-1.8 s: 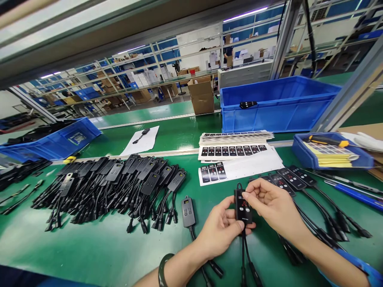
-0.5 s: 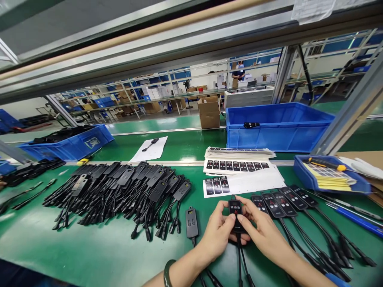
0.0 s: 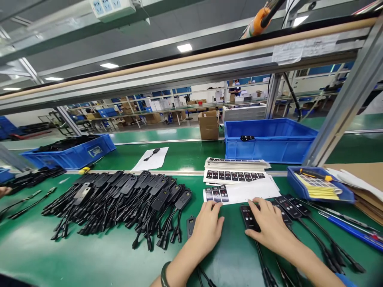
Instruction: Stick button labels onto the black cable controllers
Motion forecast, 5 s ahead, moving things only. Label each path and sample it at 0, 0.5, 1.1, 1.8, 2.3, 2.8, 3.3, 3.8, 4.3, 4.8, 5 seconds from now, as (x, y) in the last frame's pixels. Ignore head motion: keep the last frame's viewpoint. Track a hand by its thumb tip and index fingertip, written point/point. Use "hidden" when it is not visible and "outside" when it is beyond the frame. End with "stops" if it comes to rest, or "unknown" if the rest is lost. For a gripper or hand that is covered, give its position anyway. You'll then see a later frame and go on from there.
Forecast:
black cable controller: (191, 227) (191, 227) (191, 227) (191, 227) (219, 209) (239, 219) (244, 223) (245, 223) (246, 222) (239, 223) (239, 224)
white label backing sheet: (241, 191) (241, 193) (248, 193) (234, 177) stops
black button label: (224, 194) (224, 194) (236, 197) (249, 184) (249, 203) (252, 216) (244, 223) (245, 223) (246, 223) (239, 223) (239, 224)
black button label: (217, 195) (217, 195) (229, 197) (207, 175) stops
black button label: (209, 195) (209, 195) (222, 199) (201, 175) stops
left hand: (219, 217)/(224, 205) (217, 221)/(220, 208) (213, 213)/(216, 201) (201, 201)/(188, 192) (226, 215)/(218, 213) (249, 236)/(243, 217) (252, 240)/(246, 221) (253, 236)/(246, 222) (253, 235)/(246, 222) (233, 215)/(241, 221) (233, 213)/(239, 219)
right hand: (250, 225)/(247, 203) (225, 187)/(223, 186) (238, 187)/(238, 189) (258, 185)/(258, 185) (260, 198)/(259, 198) (254, 204)/(256, 205) (244, 212)/(247, 214) (246, 213)/(249, 215) (245, 212)/(247, 214) (236, 230)/(237, 200) (234, 244)/(235, 199)

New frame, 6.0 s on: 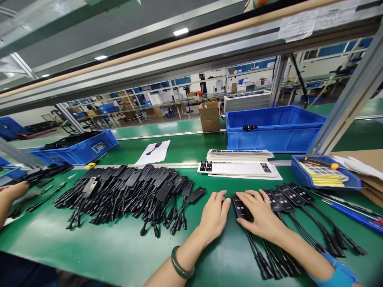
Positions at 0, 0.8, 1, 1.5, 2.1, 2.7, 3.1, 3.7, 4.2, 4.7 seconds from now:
black cable controller: (196, 195) (196, 195) (198, 194) (203, 191) (210, 187) (239, 209) (244, 213) (245, 213) (246, 213) (240, 211)
white label backing sheet: (236, 168) (232, 172) (238, 181) (236, 171) (235, 179) stops
black button label: (209, 167) (209, 174) (211, 179) (212, 173) (250, 195) (247, 207) (245, 211) (247, 211) (247, 211) (240, 210)
black button label: (203, 167) (203, 175) stops
left hand: (227, 198)/(228, 192) (206, 195)/(210, 184) (201, 196)/(206, 184) (202, 196)/(207, 182) (216, 193)/(208, 189) (248, 223)/(240, 202) (253, 226)/(245, 206) (254, 221)/(244, 206) (255, 221)/(246, 207) (235, 202)/(241, 206)
right hand: (241, 218)/(235, 196) (209, 166)/(210, 168) (212, 171)/(212, 172) (216, 167)/(216, 171) (257, 191)/(256, 193) (249, 196)/(251, 199) (245, 201)/(247, 202) (245, 202)/(248, 203) (246, 202)/(249, 204) (237, 219)/(239, 190)

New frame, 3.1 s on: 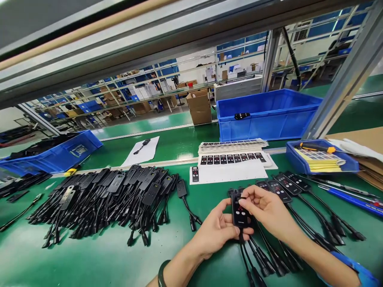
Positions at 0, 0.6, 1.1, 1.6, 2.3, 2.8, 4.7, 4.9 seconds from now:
black cable controller: (239, 210) (241, 210) (242, 210) (235, 209) (231, 208) (224, 204) (223, 207) (223, 207)
black button label: (241, 210) (242, 210) (242, 211) (235, 209) (230, 209) (222, 206) stops
black button label: (195, 174) (195, 174) (195, 174) (195, 174) (195, 174) (195, 174) (185, 171) (212, 183)
left hand: (249, 230)/(240, 204) (250, 225)/(239, 204) (252, 225)/(241, 205) (228, 203)/(236, 205) (232, 205)/(233, 201) (198, 191)/(207, 182) (208, 194)/(212, 180) (187, 189)/(181, 179)
right hand: (240, 200)/(242, 200) (240, 201)/(243, 201) (241, 201)/(244, 201) (232, 220)/(233, 187) (232, 211)/(229, 186) (220, 217)/(220, 193) (188, 166)/(188, 170) (219, 177)/(220, 179)

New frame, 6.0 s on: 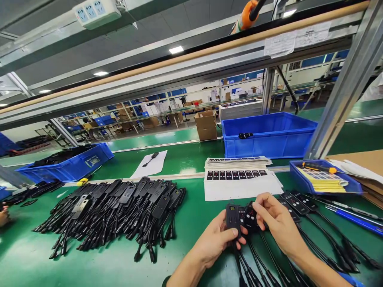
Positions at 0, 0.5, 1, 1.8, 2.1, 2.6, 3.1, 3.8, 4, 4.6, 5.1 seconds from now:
black cable controller: (233, 221) (242, 227) (243, 228) (244, 229) (241, 228) (239, 225) (233, 222) (230, 225) (235, 230) (233, 272) (234, 273)
black button label: (250, 216) (243, 228) (244, 228) (244, 229) (241, 227) (238, 225) (232, 221) (230, 226) (235, 232) (235, 282) (240, 283)
left hand: (244, 230)/(242, 216) (253, 250)/(243, 215) (253, 244)/(243, 215) (255, 242)/(242, 214) (238, 219)/(245, 218) (232, 214)/(241, 212) (232, 216)/(235, 210) (239, 253)/(224, 200) (256, 258)/(233, 206) outside/(232, 242) outside/(236, 258)
right hand: (253, 203)/(256, 208) (242, 215)/(243, 215) (242, 215)/(244, 215) (243, 216)/(247, 216) (239, 217)/(240, 205) (239, 226)/(234, 201) (238, 223)/(233, 204) (236, 239)/(225, 214) (238, 237)/(230, 210) (273, 284)/(259, 254) outside

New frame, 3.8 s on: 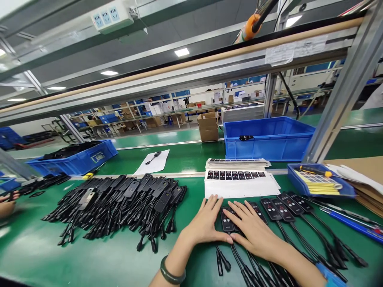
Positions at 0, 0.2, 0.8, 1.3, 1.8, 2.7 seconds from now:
black cable controller: (227, 221) (232, 227) (230, 272) (235, 275) outside outside
black button label: (227, 221) (232, 227) (230, 272) (235, 275) hidden hidden
left hand: (234, 244)/(223, 197) (250, 249)/(231, 203) (241, 279)/(229, 234) outside/(231, 250) outside/(234, 274) outside/(231, 256)
right hand: (232, 233)/(223, 210) (235, 231)/(228, 207) (264, 271)/(252, 245) outside/(263, 281) outside (268, 257)/(267, 254)

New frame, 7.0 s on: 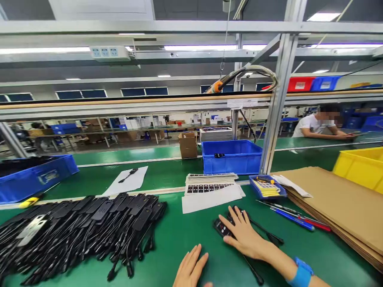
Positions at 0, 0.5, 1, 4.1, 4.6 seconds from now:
black cable controller: (224, 230) (225, 271) hidden hidden hidden
black cable controller: hidden (223, 245) (212, 253) hidden hidden
right hand: (224, 237)/(220, 216) (244, 277)/(242, 278) (235, 255)/(230, 257) unknown

